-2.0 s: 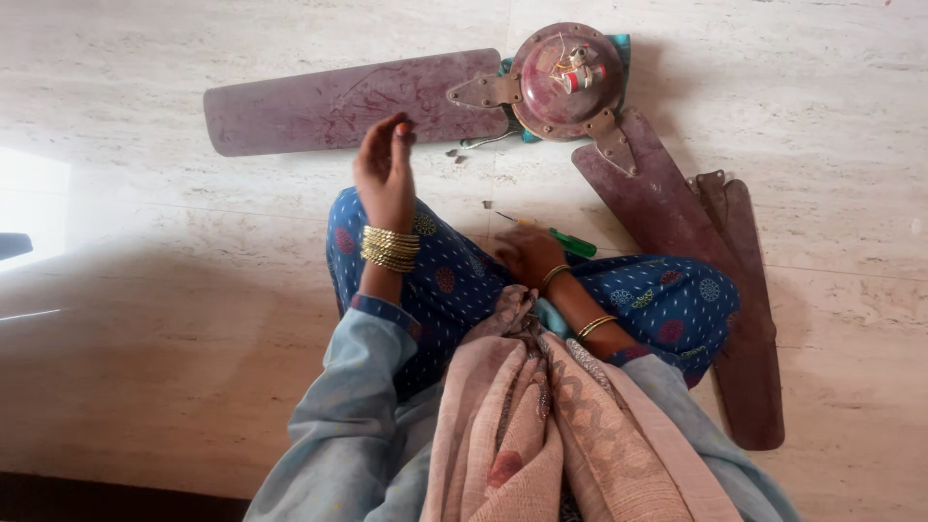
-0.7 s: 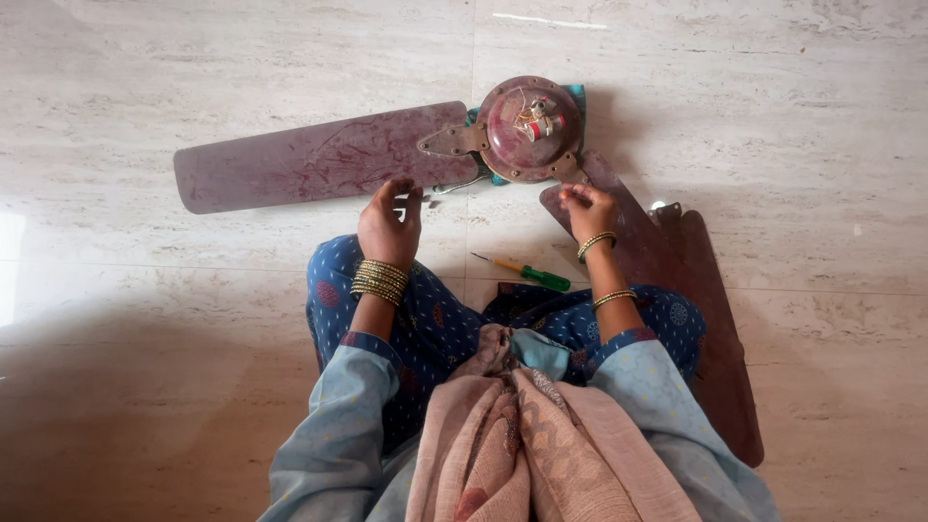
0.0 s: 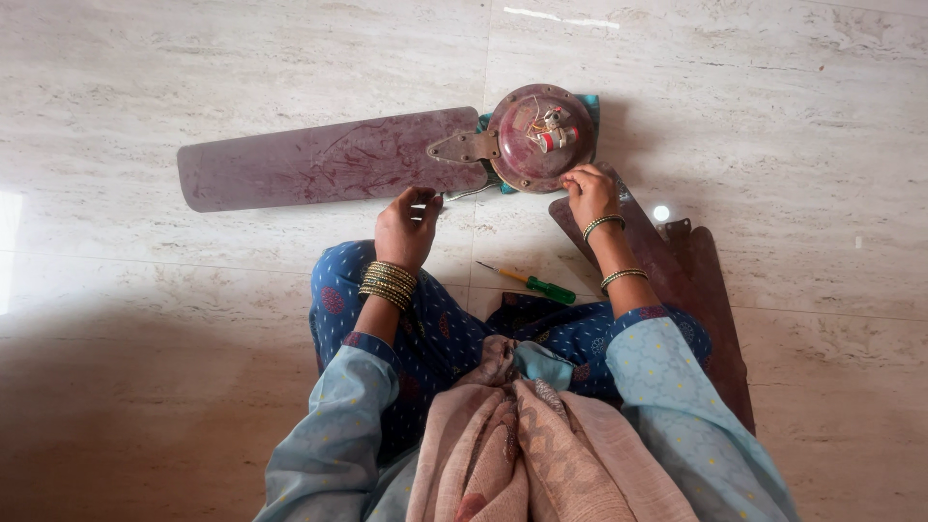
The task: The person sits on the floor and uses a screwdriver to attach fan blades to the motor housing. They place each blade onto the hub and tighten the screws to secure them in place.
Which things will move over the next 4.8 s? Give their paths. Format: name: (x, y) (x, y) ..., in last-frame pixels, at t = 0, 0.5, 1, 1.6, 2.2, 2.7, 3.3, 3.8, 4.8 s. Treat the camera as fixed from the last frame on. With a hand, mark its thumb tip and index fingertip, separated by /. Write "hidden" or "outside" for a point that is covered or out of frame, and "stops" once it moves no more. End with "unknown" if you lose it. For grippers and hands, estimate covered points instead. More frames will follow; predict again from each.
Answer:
left hand: (438, 198)/(432, 196) (454, 202)/(447, 199) (480, 208)/(475, 206) (566, 271)/(544, 225) (570, 278)/(550, 227) (570, 277)/(551, 228) (569, 275)/(551, 227) (570, 271)/(553, 221) (532, 218)/(516, 202)
right hand: (569, 181)/(564, 177) (565, 185)/(561, 179) (565, 184)/(564, 178) (575, 192)/(571, 187) (574, 195)/(573, 189) (570, 194)/(571, 194) (565, 195)/(572, 192) (566, 194)/(574, 184) (542, 285)/(542, 267)

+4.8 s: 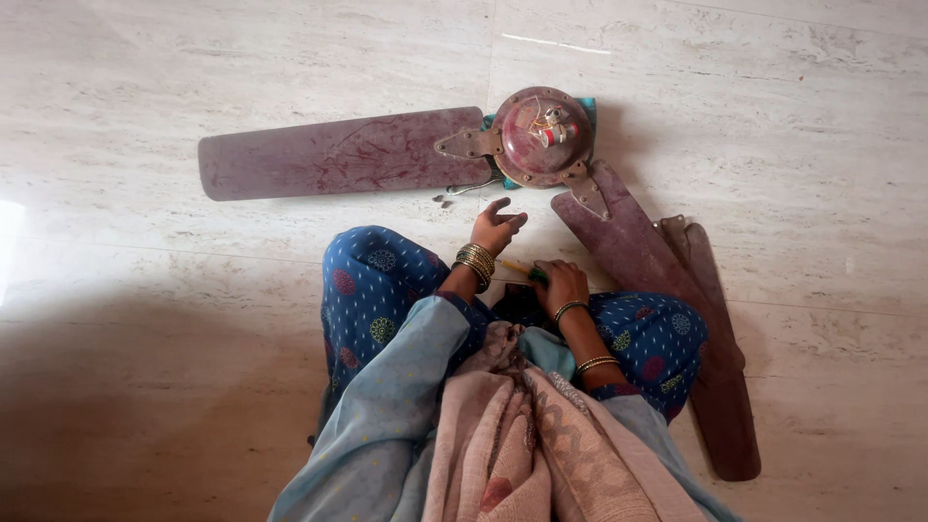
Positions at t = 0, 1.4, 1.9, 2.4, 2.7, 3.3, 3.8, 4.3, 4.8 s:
green-handled screwdriver: (531, 271) (632, 204) (630, 172) (614, 171) stops
left hand: (525, 216)/(510, 201) (533, 254)/(531, 240) stops
right hand: (536, 281)/(536, 264) (627, 193)/(641, 178) (624, 164)/(636, 144) (609, 163)/(620, 144) stops

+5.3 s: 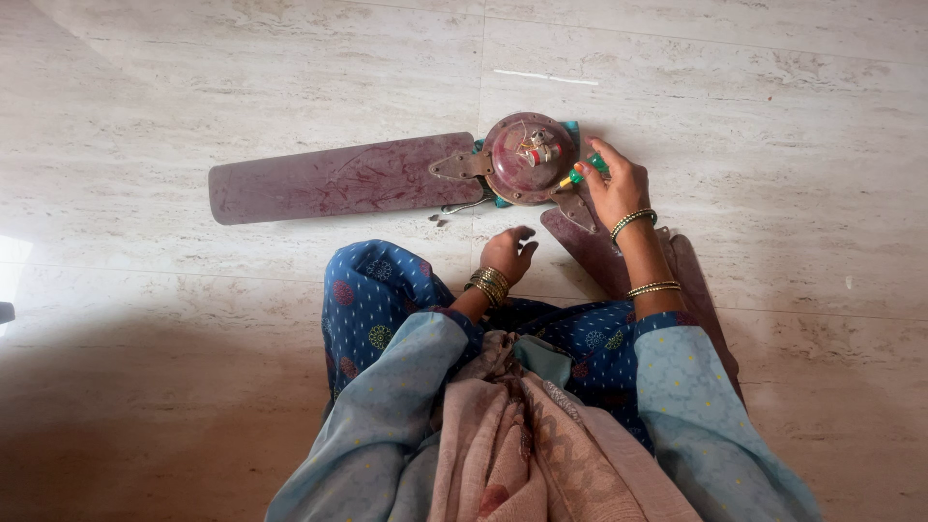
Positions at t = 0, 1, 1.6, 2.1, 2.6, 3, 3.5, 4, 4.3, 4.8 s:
green-handled screwdriver: (583, 173) (576, 167) (572, 168) (571, 169) (569, 168) (568, 169) (564, 171) (567, 170) (572, 170) (585, 168)
left hand: (535, 245)/(532, 236) (574, 177)/(573, 157) (577, 174)/(573, 156) (578, 178)/(573, 156) (577, 176)/(569, 158) (577, 176)/(569, 158) (571, 176)/(567, 157) (567, 180)/(566, 160) (575, 184)/(567, 157) (556, 261)/(546, 212)
right hand: (579, 165)/(590, 141) (569, 167)/(574, 146) (581, 166)/(572, 144) (580, 169)/(569, 150) (582, 169)/(567, 151) (581, 169)/(565, 151) (568, 168)/(565, 147) (573, 173)/(571, 151) (572, 170)/(577, 152) (587, 160)/(603, 146)

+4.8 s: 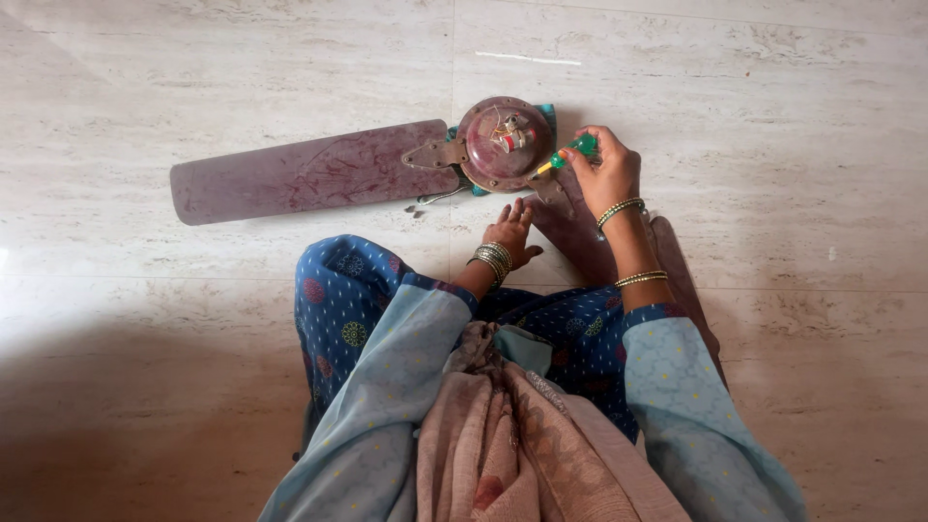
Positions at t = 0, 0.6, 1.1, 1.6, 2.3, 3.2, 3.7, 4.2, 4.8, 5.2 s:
left hand: (540, 252)/(529, 203) (540, 259)/(531, 210) (540, 258)/(530, 210) (542, 258)/(531, 211) (541, 258)/(530, 210) (541, 258)/(531, 211) (542, 257)/(530, 210) (562, 174)/(553, 150) (561, 167)/(555, 143) (554, 170)/(551, 148)
right hand: (565, 150)/(580, 135) (562, 156)/(568, 138) (561, 160)/(566, 140) (561, 160)/(565, 141) (559, 159)/(563, 140) (564, 158)/(566, 140) (559, 159)/(564, 141) (551, 146)/(564, 130) (555, 156)/(559, 141) (553, 159)/(558, 145)

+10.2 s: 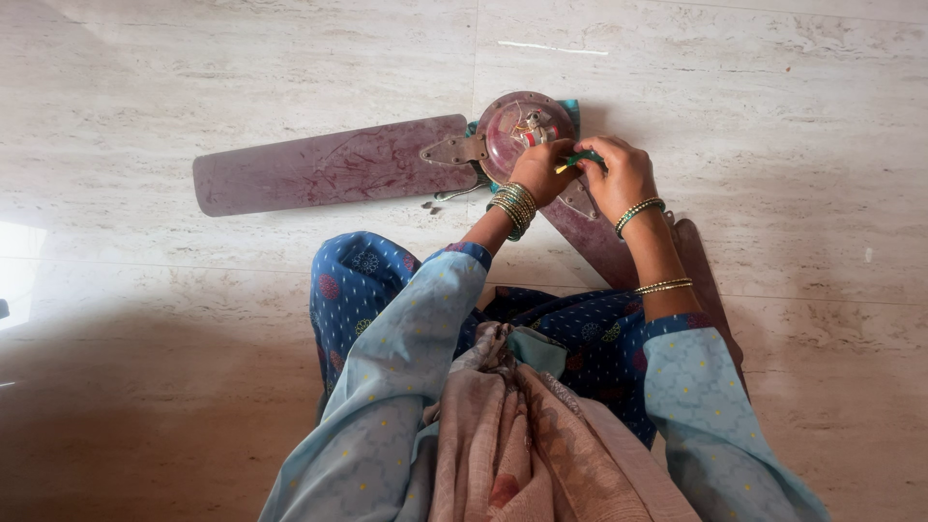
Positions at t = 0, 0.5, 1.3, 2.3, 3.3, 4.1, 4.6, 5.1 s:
green-handled screwdriver: (574, 160) (571, 164) (571, 163) (568, 166) (554, 195) (590, 183) (584, 174) (587, 181)
left hand: (581, 169)/(578, 148) (580, 170)/(577, 146) (583, 174)/(579, 153) (580, 170)/(578, 151) (560, 197)/(564, 172) (533, 267)/(526, 257) stops
right hand: (584, 161)/(580, 146) (574, 164)/(575, 138) (578, 162)/(580, 143) (576, 158)/(579, 144) (563, 198)/(572, 157) (607, 184)/(617, 165) (602, 174)/(604, 155) (595, 174)/(596, 163)

